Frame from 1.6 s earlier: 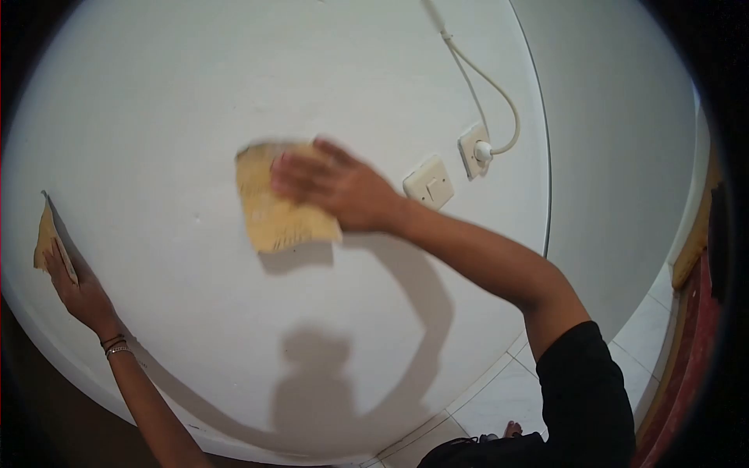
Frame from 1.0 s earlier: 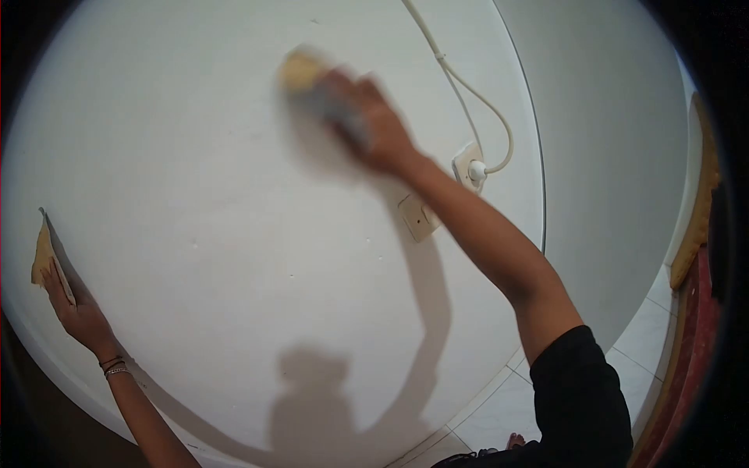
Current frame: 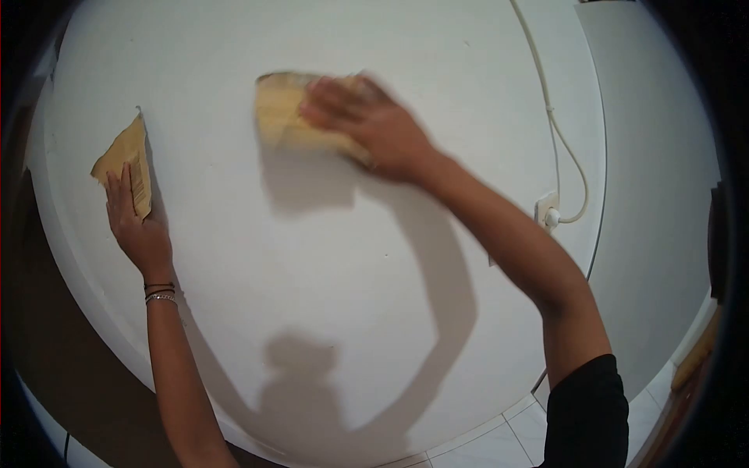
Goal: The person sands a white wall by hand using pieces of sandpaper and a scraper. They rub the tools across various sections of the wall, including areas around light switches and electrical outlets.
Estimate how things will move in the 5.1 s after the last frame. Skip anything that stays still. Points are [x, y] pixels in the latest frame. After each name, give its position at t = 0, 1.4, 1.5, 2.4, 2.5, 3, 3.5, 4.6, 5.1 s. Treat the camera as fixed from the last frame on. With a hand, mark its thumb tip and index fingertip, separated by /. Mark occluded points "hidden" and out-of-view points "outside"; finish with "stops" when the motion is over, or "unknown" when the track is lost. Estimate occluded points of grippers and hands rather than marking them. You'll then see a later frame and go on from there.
yellow and gray sandpaper sheet: [302, 112] outside [163, 117] outside outside [512, 23] [512, 23] [530, 37] [524, 38]
yellow and gray sandpaper sheet: [126, 167] [114, 179] [110, 180] [110, 182] [109, 180] [118, 157] outside [416, 3] [129, 81]
left hand: [141, 196]/[128, 160] [136, 212]/[107, 184] [135, 212]/[106, 185] [131, 213]/[109, 186] [131, 215]/[109, 188] [143, 182]/[122, 159] [382, 21]/outside [445, 27]/[442, 5] [174, 64]/[146, 83]
right hand: [342, 140]/[311, 109] [281, 20]/[283, 3] [193, 119]/[180, 91] outside [352, 23]/outside [500, 37]/[500, 27] [511, 43]/[513, 32] [524, 50]/[521, 40] [524, 54]/[529, 39]

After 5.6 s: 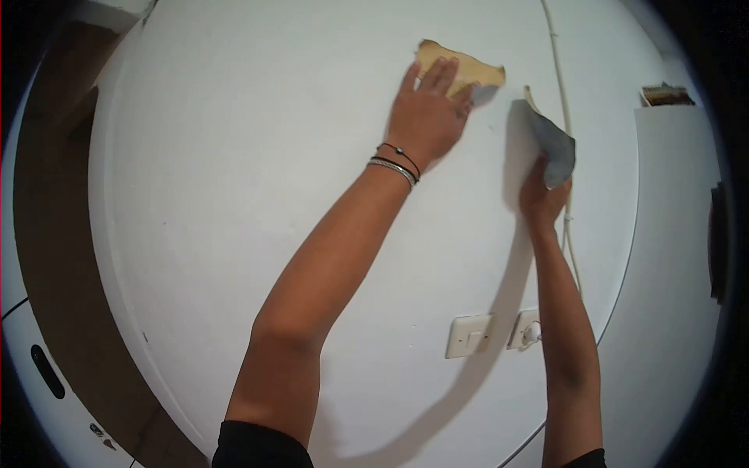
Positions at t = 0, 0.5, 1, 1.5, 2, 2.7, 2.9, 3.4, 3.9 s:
yellow and gray sandpaper sheet: [554, 140] [548, 114] [121, 104] [204, 29] [157, 65] [140, 100] [106, 145] [124, 100] [159, 211]
yellow and gray sandpaper sheet: [458, 73] [93, 135] [94, 145] [97, 166] stops
left hand: [470, 104]/[469, 81] [105, 134]/[103, 143] [99, 155]/[103, 161] [103, 186]/[105, 191] [102, 189]/[101, 188] [101, 188]/[107, 198] [98, 189]/[109, 200] [103, 188]/[107, 194] [106, 186]/[111, 198]
right hand: [546, 154]/[550, 147] [528, 133]/[542, 127] [122, 123]/[121, 98] [193, 50]/[207, 27] [152, 73]/[164, 50] [148, 125]/[148, 105] [116, 155]/[113, 137] [134, 118]/[136, 100] [179, 219]/[156, 208]

